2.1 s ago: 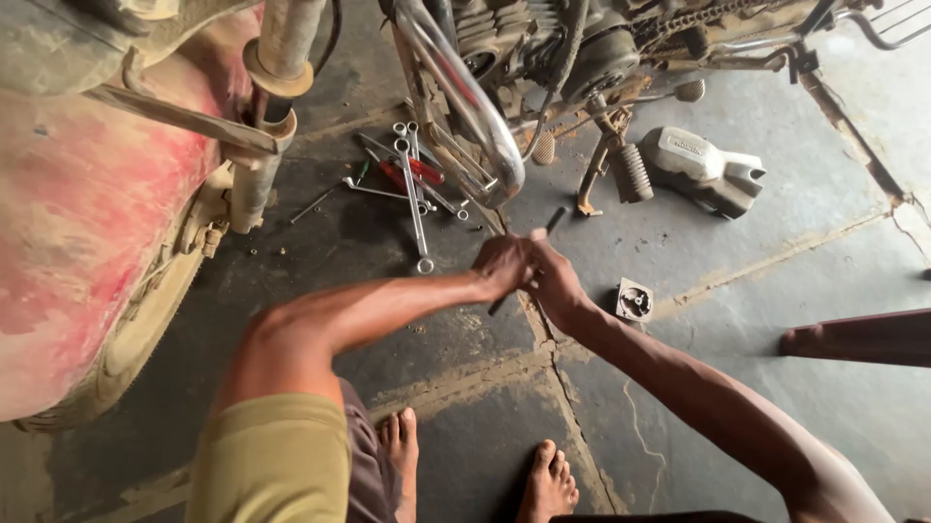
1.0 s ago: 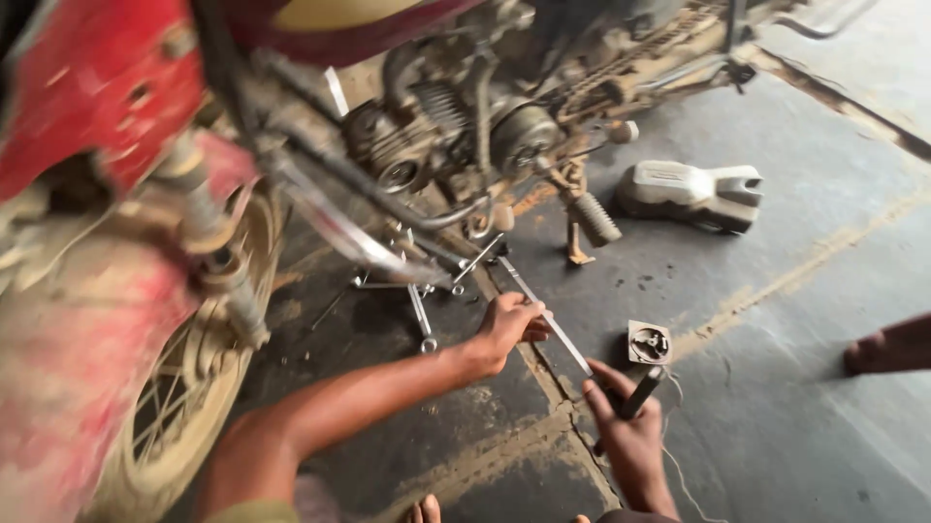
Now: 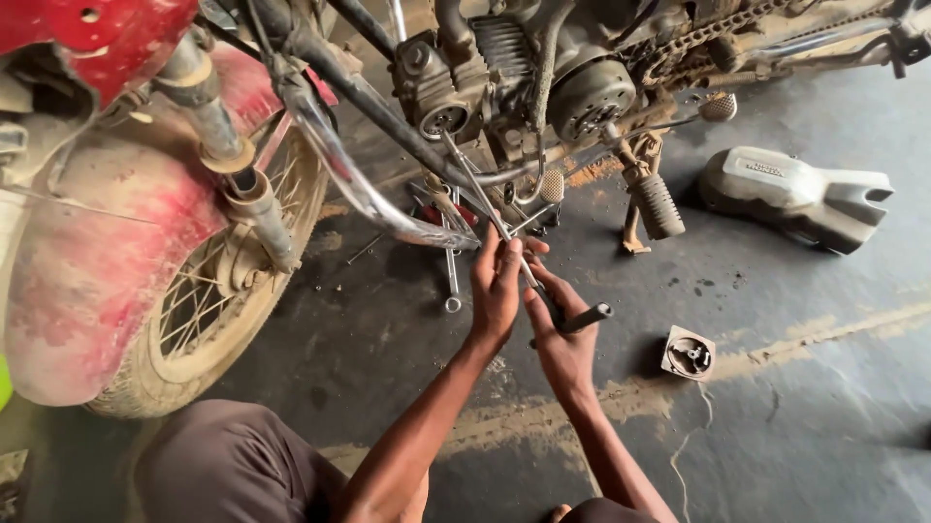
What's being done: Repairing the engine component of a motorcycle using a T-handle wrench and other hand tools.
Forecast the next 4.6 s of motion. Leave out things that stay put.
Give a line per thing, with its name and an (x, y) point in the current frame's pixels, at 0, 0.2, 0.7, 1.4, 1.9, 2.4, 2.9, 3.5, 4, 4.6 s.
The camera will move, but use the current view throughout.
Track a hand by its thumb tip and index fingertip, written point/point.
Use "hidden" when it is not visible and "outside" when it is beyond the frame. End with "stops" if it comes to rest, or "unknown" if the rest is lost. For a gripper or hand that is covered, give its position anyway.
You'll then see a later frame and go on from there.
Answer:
T-handle socket wrench: (521, 266) (516, 256) (517, 254) (514, 262) (499, 277) (496, 279) (501, 300) (503, 291) (506, 281) (515, 272)
left hand: (515, 240)/(509, 208) (508, 228)/(512, 205) (514, 227)/(518, 207) (513, 236)/(512, 214) (572, 368)/(562, 337) (572, 370)/(555, 388) (581, 386)/(574, 391) (554, 366)/(570, 375) (549, 361)/(563, 371) (543, 315)/(563, 313)
right hand: (528, 293)/(535, 266) (520, 285)/(529, 256) (523, 282)/(532, 254) (515, 286)/(525, 259) (530, 328)/(520, 292) (536, 341)/(522, 312) (550, 346)/(524, 314) (530, 349)/(524, 310) (536, 338)/(528, 303) (538, 317)/(541, 292)

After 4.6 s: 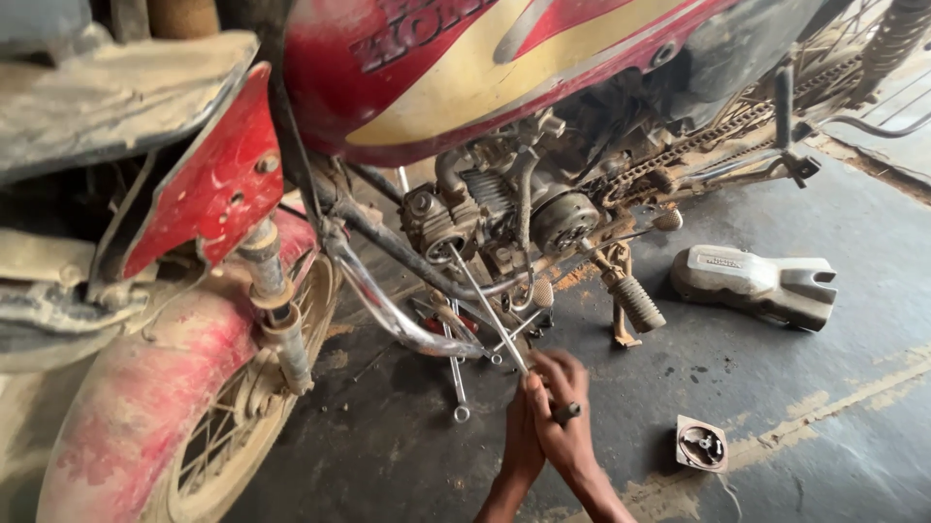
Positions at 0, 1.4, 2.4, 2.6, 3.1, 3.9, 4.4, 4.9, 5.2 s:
left hand: (537, 379)/(553, 378) (521, 355)/(547, 380) (511, 338)/(523, 318) (510, 338)/(521, 313) (518, 343)/(518, 314) (537, 399)/(523, 397) (535, 399)/(525, 395) (549, 388)/(541, 389) (552, 389)/(539, 398)
right hand: (534, 380)/(532, 358) (541, 336)/(517, 346) (552, 418)/(552, 394) (554, 412)/(555, 389) (562, 399)/(554, 383) (548, 415)/(540, 397) (557, 409)/(547, 394) (562, 397)/(544, 382) (678, 372)/(660, 365)

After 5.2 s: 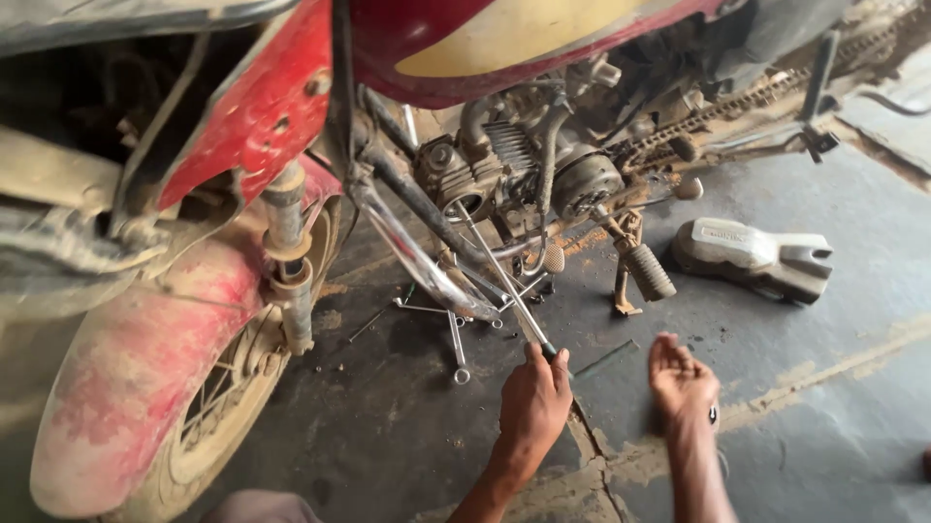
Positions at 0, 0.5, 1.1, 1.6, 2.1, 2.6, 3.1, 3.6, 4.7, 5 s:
T-handle socket wrench: (522, 309) (525, 304) (538, 305) (540, 287) stops
left hand: (563, 355)/(548, 364) (549, 312)/(571, 329) (529, 272)/(549, 279) (533, 255)/(546, 264) (523, 246)/(528, 242) (506, 237)/(521, 234) (496, 233)/(508, 231) (491, 236)/(509, 245) (547, 260)/(554, 269) (549, 255)/(555, 258)
right hand: (683, 344)/(667, 336) (549, 431)/(528, 428) (578, 395)/(595, 362) (610, 366)/(639, 323) (612, 368)/(612, 352) (637, 333)/(648, 308) (746, 377)/(766, 369) (597, 397)/(614, 365) (604, 346)/(610, 316) (622, 371)/(638, 357)

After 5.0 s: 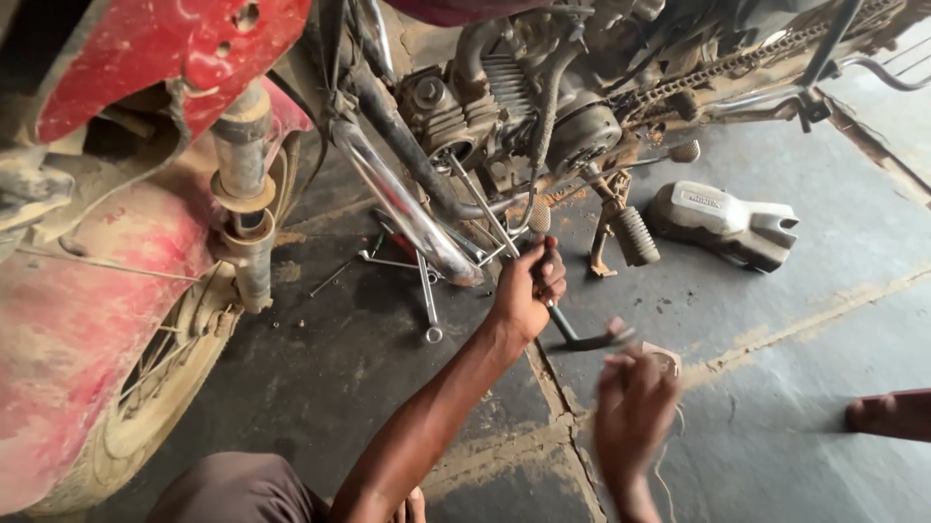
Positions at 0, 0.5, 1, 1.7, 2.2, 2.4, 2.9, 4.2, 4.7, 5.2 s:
T-handle socket wrench: (532, 279) (532, 286) (538, 292) (535, 285) (533, 286) (539, 280) (541, 281) (548, 275) stops
left hand: (544, 242)/(552, 245) (536, 241)/(543, 243) (537, 238)/(543, 240) (537, 235)/(544, 236) (514, 219)/(528, 228) (508, 213)/(523, 225) (494, 209)/(509, 217) (551, 242)/(568, 245) (559, 240)/(581, 241) (515, 205)/(509, 196)
right hand: (615, 366)/(634, 354) (677, 377)/(696, 356) (595, 372)/(591, 347) (584, 359)/(583, 342) (585, 400)/(575, 384) (695, 385)/(704, 358) (577, 412)/(540, 406) (583, 351)/(581, 317) (581, 391)/(563, 371) (634, 378)/(655, 354)

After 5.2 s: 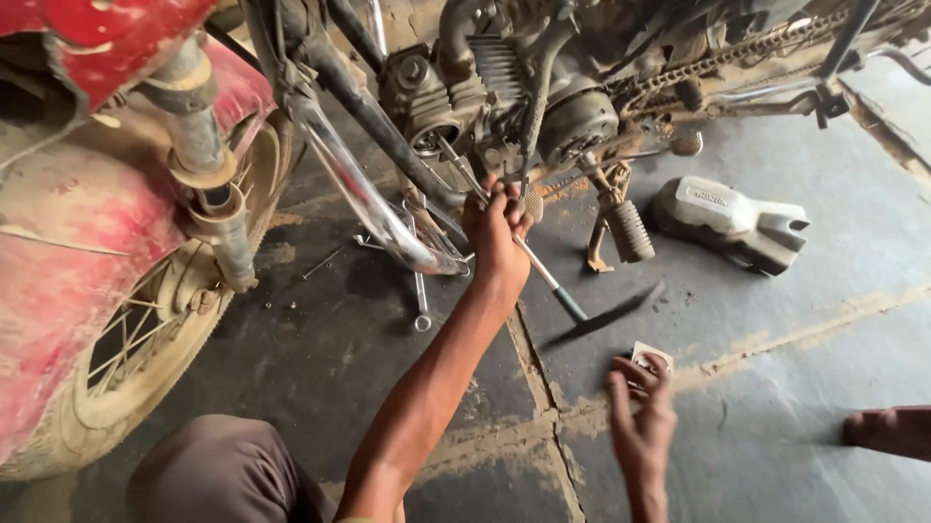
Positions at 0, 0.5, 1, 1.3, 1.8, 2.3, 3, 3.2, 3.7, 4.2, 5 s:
T-handle socket wrench: (534, 260) (520, 260) (530, 258) (537, 257) (542, 256) (573, 302) (546, 390) (562, 409) (597, 469) stops
small metal bolt: hidden hidden hidden hidden hidden (455, 145) (506, 307) (473, 319) (460, 297) (458, 314) (458, 338)
left hand: (503, 188)/(498, 178) (455, 168)/(444, 148) (441, 157)/(424, 140) (438, 157)/(426, 141) (432, 138)/(441, 139) (442, 148)/(446, 142) (503, 307)/(508, 309) (463, 323)/(465, 323) (457, 298)/(454, 299) (458, 313)/(448, 315) (460, 336)/(450, 339)
right hand: (617, 376)/(641, 353) (549, 348)/(577, 293) (580, 320)/(584, 295) (588, 316)/(594, 293) (593, 313)/(597, 289) (632, 384)/(642, 358) (593, 459)/(586, 447) (600, 468)/(599, 466) (604, 315)/(595, 293) (476, 119)/(468, 125) (466, 137)/(467, 133)

